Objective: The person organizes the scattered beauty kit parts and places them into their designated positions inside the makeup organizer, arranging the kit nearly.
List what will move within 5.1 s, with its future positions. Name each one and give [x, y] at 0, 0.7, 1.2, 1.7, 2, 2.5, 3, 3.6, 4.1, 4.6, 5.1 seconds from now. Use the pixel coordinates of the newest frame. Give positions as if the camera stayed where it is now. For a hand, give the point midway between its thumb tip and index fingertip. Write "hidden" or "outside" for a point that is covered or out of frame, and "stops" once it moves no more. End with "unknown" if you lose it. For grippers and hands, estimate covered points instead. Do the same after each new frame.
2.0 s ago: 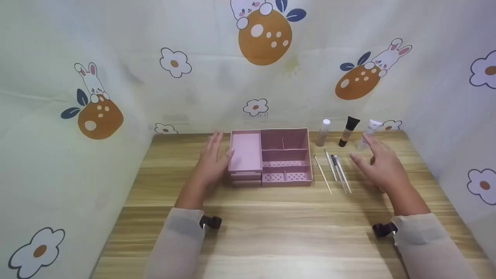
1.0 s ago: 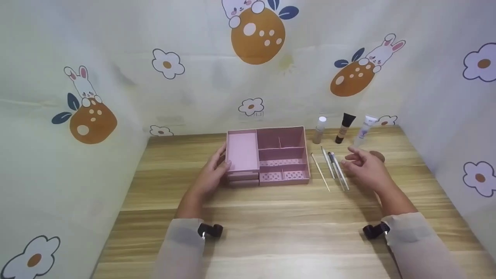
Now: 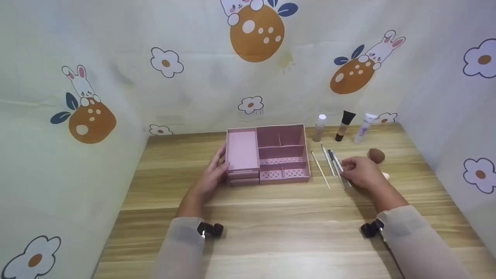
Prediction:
white makeup brush with pale blue tip: [340, 167] [342, 166] [335, 152] [310, 145] [289, 141] [260, 141] [243, 138] [233, 143] [232, 148] stops
right hand: [338, 171] [338, 170] [333, 155] [308, 149] [286, 145] [257, 144] [240, 141] [230, 144] [227, 150] stops

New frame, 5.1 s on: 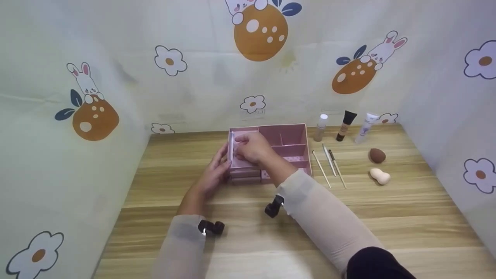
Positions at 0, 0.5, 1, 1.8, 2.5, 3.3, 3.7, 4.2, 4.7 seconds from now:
right hand: [233, 148] [242, 143] [282, 140] [337, 150] [340, 162] [335, 170] stops

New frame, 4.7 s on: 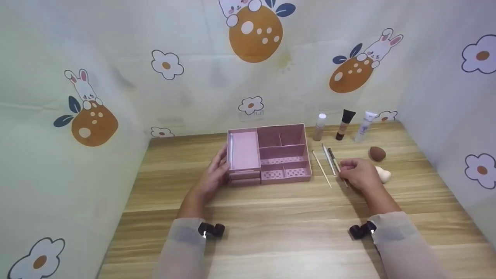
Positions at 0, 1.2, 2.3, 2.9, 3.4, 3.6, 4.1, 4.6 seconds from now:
thin makeup brush with dark tip: [339, 167] [312, 145] [257, 143] [239, 141] [236, 145] [235, 147] stops
right hand: [336, 171] [311, 151] [254, 148] [236, 145] [235, 149] stops

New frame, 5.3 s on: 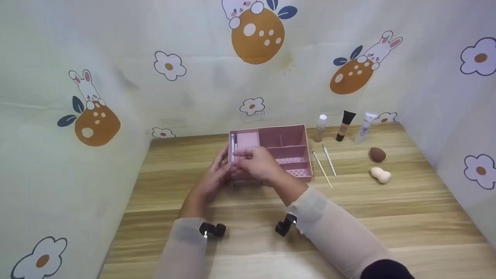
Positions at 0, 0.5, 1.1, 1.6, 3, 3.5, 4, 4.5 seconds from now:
short white cosmetic pencil: [329, 160] [329, 160] [329, 160] [329, 160] [328, 159] [329, 160] [329, 159] [334, 149]
right hand: [231, 161] [250, 156] [296, 151] [325, 151] [329, 166] [330, 167] [331, 168] [333, 161]

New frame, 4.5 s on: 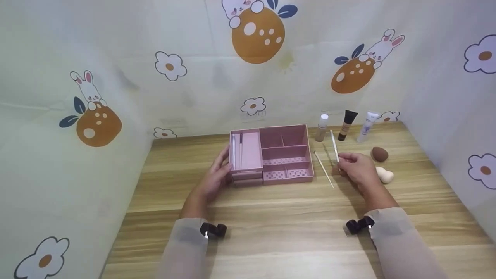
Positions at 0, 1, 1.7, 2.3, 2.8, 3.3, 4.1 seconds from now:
short white cosmetic pencil: [336, 149] [317, 140] [280, 141] [257, 144] [252, 143] [250, 144] [245, 152]
right hand: [334, 161] [317, 154] [279, 153] [256, 153] [250, 150] stops

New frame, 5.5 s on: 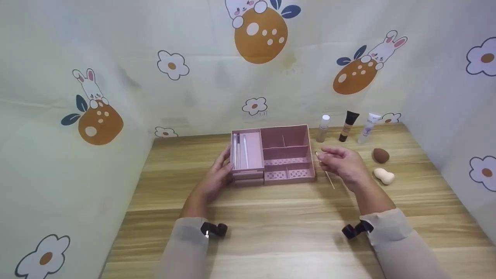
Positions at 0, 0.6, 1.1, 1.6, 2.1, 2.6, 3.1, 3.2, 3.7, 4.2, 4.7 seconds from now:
slim cream makeup brush: [325, 170] [325, 170] [325, 170] [325, 170] [326, 171] [326, 171] [327, 170] [327, 170] [333, 159] [334, 153] [327, 146]
right hand: [317, 155] [328, 162] [326, 171] [324, 177] [326, 178] [326, 178] [329, 182] [329, 182] [332, 169] [332, 164] [321, 159]

